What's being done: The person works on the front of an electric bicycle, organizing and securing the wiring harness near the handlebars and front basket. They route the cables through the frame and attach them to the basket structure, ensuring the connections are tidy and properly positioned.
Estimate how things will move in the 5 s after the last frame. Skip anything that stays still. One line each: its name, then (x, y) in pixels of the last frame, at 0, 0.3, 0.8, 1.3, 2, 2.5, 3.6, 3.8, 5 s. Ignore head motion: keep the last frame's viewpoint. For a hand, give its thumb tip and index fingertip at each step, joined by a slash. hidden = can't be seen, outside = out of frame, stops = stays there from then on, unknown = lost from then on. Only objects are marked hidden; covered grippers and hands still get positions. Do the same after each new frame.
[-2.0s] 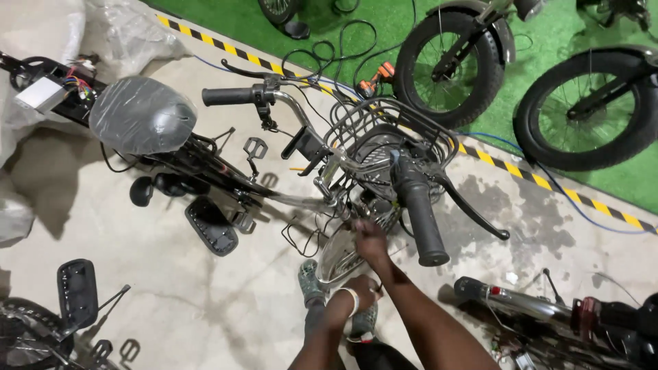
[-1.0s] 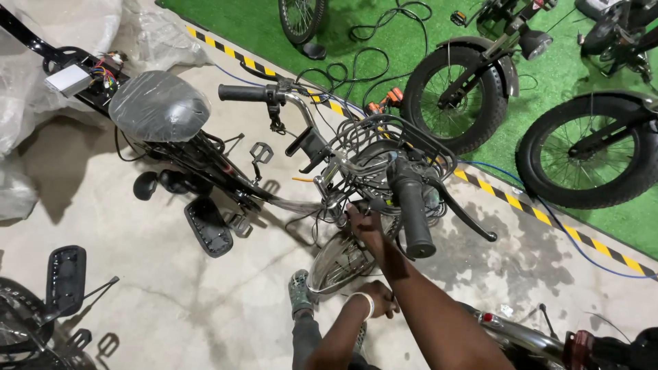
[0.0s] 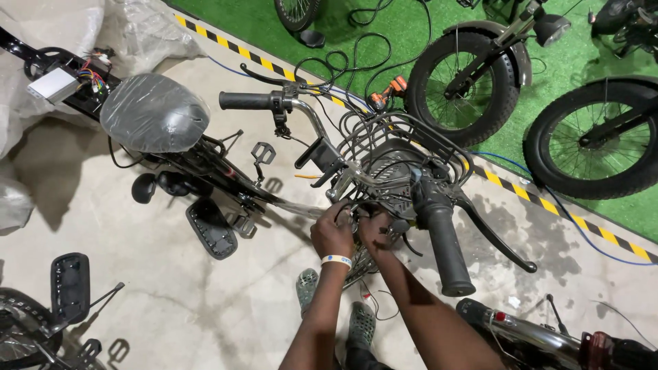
thin black cable: (355, 214) (360, 233) (369, 240) (377, 225) (386, 216) (385, 216) (337, 236) (341, 244) (220, 271)
left hand: (342, 212)/(345, 201) (350, 212)/(350, 200) (366, 218)/(362, 207) (365, 215)/(350, 190) (380, 215)/(366, 187) (357, 196)/(363, 186) (330, 243)/(278, 191) (360, 260)/(329, 208) (86, 200)/(116, 203)
right hand: (354, 203)/(366, 204) (374, 235)/(378, 237) (368, 258)/(368, 253) (416, 220)/(417, 211) (426, 192)/(433, 183) (395, 196)/(401, 191) (341, 263)/(350, 214) (318, 258)/(355, 200) (287, 292)/(280, 310)

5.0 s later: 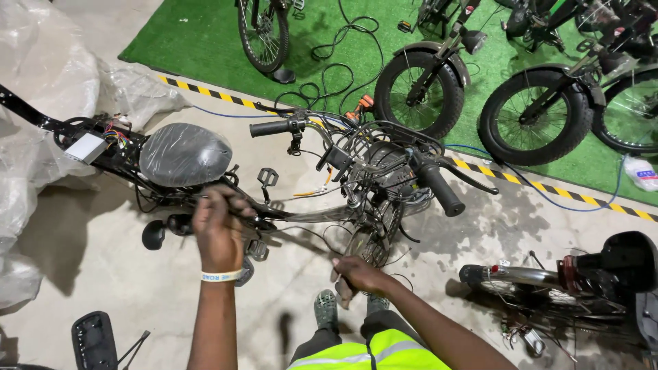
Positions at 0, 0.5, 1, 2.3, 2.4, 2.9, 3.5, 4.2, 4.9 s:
thin black cable: (293, 242) (347, 249) (380, 232) (386, 199) (382, 202) (373, 185) (372, 189) (371, 180) (394, 227)
e-bike handlebar with front basket: (365, 170) (365, 170) (365, 170) (365, 170) (365, 170) (368, 176) (362, 190) (363, 182) (372, 173)
left hand: (217, 195)/(231, 196) (334, 268)/(336, 280) (352, 208)/(350, 203) (381, 196)/(381, 185) (369, 190)/(371, 181) (360, 161)/(362, 161) (367, 173)/(368, 177) (359, 151)/(359, 148) (394, 228)/(397, 240)
right hand: (336, 258)/(332, 275) (362, 191)/(351, 217) (414, 243)/(404, 252) (379, 203)/(375, 200) (388, 198)/(386, 200) (377, 190)/(376, 188) (367, 198)/(369, 204) (392, 187)/(383, 193) (406, 224)/(403, 215)

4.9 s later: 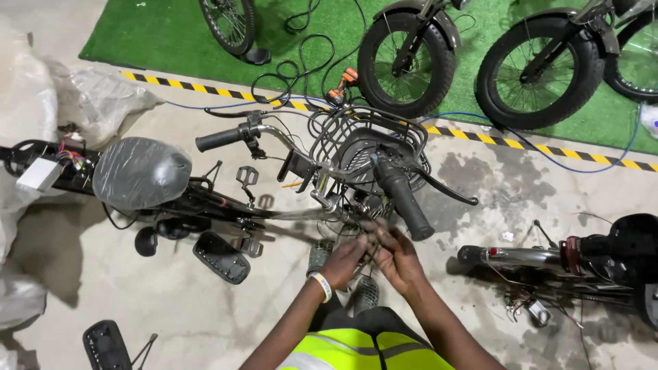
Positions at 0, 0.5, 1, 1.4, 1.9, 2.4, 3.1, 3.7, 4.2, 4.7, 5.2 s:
thin black cable: (368, 236) (432, 231) (357, 254) (352, 234) (346, 223) (348, 198) (342, 197) (344, 197) (348, 198) (345, 208) (352, 203)
left hand: (366, 239)/(373, 249) (342, 250)/(344, 258) (344, 259)/(346, 261) (349, 232)/(349, 239) (345, 220)/(347, 224) (345, 194)/(324, 193) (337, 198)/(327, 200) (340, 196)/(329, 200) (342, 204)/(333, 201) (345, 215)/(334, 216) (351, 198)/(351, 194)
right hand: (382, 232)/(379, 220) (484, 208)/(483, 197) (395, 240)/(382, 236) (356, 232)/(355, 231) (348, 218)/(348, 220) (351, 191)/(356, 190) (337, 186)/(333, 187) (345, 192)/(344, 192) (351, 199)/(350, 197) (339, 201)/(347, 195) (344, 205)/(344, 189)

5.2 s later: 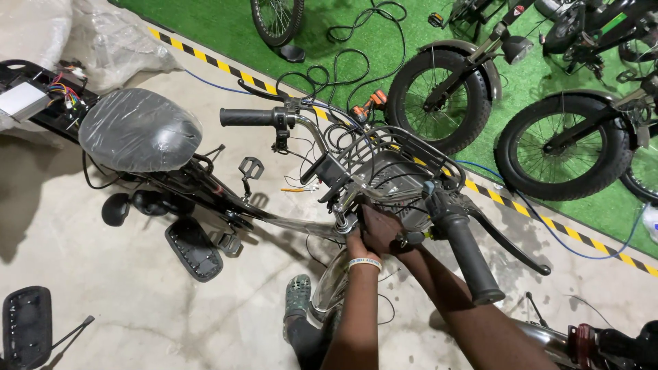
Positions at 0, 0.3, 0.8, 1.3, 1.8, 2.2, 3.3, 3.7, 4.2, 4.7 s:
thin black cable: (362, 228) (362, 231) (364, 226) (370, 224) (361, 225) (355, 226) (362, 224) (363, 229) (372, 245) (376, 267)
left hand: (362, 223)/(364, 219) (359, 228)/(360, 224) (363, 226)/(366, 221) (363, 232)/(363, 222) (371, 224)/(365, 213) (366, 228)/(363, 222) (363, 221)/(365, 221) (360, 233)/(360, 230) stops
right hand: (353, 229)/(357, 211) (353, 225)/(360, 220) (361, 213)/(371, 215) (374, 212)/(371, 213) (359, 220)/(359, 219) (357, 223)/(357, 214) (366, 217)/(363, 216) (364, 223)/(367, 229) (373, 246)/(378, 244) (384, 291)/(381, 287)

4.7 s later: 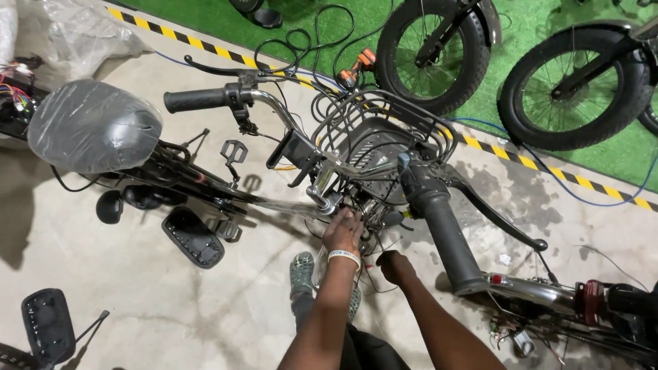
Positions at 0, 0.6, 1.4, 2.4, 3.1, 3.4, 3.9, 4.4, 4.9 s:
thin black cable: (370, 242) (371, 244) (357, 263) (305, 266) (230, 273) (204, 260) (219, 252) (233, 265) (206, 288)
left hand: (350, 214)/(348, 210) (347, 244)/(352, 247) (343, 223)/(352, 225) (254, 260)/(256, 246) (132, 283)/(135, 282) (112, 268)/(113, 260) (136, 259)/(136, 248) (146, 269)/(142, 260) (102, 279)/(100, 265)
right hand: (382, 264)/(379, 260) (397, 229)/(409, 224) (368, 318)/(366, 319) (374, 260)/(368, 258) (339, 246)/(335, 244) (309, 249)/(306, 245) (340, 247)/(337, 243) (341, 253)/(338, 250) (307, 281)/(302, 280)

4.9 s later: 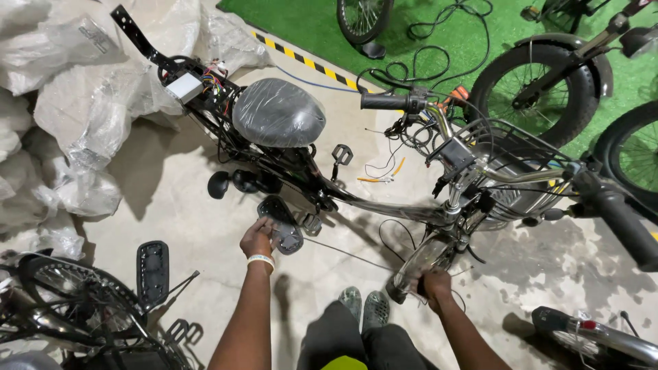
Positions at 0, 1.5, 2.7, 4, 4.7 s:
thin black cable: (350, 254) (333, 198) (418, 235) stops
left hand: (269, 229)/(268, 218) (275, 206)/(278, 203) (417, 188)/(410, 175) (450, 179)/(473, 155) (454, 176)/(483, 155)
right hand: (425, 272)/(422, 270) (405, 229)/(408, 227) (540, 234)/(543, 228) (637, 218)/(627, 205) (603, 247)/(608, 231)

